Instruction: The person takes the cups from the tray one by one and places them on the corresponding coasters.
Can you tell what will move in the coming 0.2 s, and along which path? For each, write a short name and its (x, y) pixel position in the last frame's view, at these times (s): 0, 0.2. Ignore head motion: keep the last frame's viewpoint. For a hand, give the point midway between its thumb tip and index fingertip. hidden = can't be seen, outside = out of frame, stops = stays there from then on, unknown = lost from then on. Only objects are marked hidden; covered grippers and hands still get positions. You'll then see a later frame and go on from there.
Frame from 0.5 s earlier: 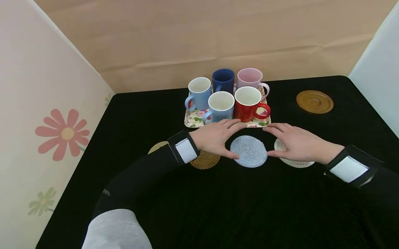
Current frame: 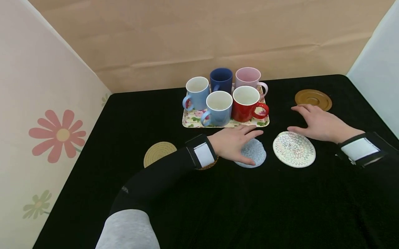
right hand: (295, 119) (303, 105)

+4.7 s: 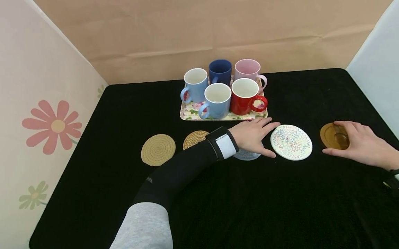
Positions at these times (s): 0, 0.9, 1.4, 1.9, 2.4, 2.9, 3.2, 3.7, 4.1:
right hand: (338, 137) (339, 137) (332, 130) (293, 131) (268, 137) (265, 131) (271, 127) (274, 107) (271, 107)

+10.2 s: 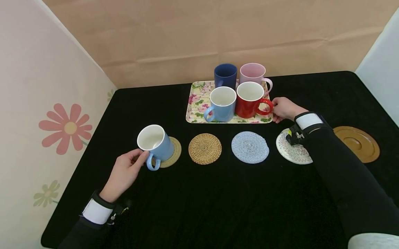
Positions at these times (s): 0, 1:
left hand: (150, 158) (211, 110)

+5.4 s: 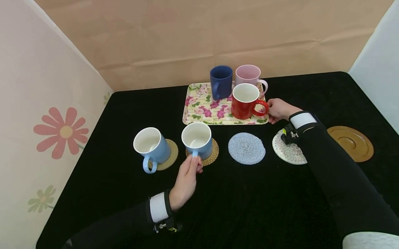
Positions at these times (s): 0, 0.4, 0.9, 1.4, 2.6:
left hand: (202, 162) (202, 162) (204, 161) (202, 162) (191, 162)

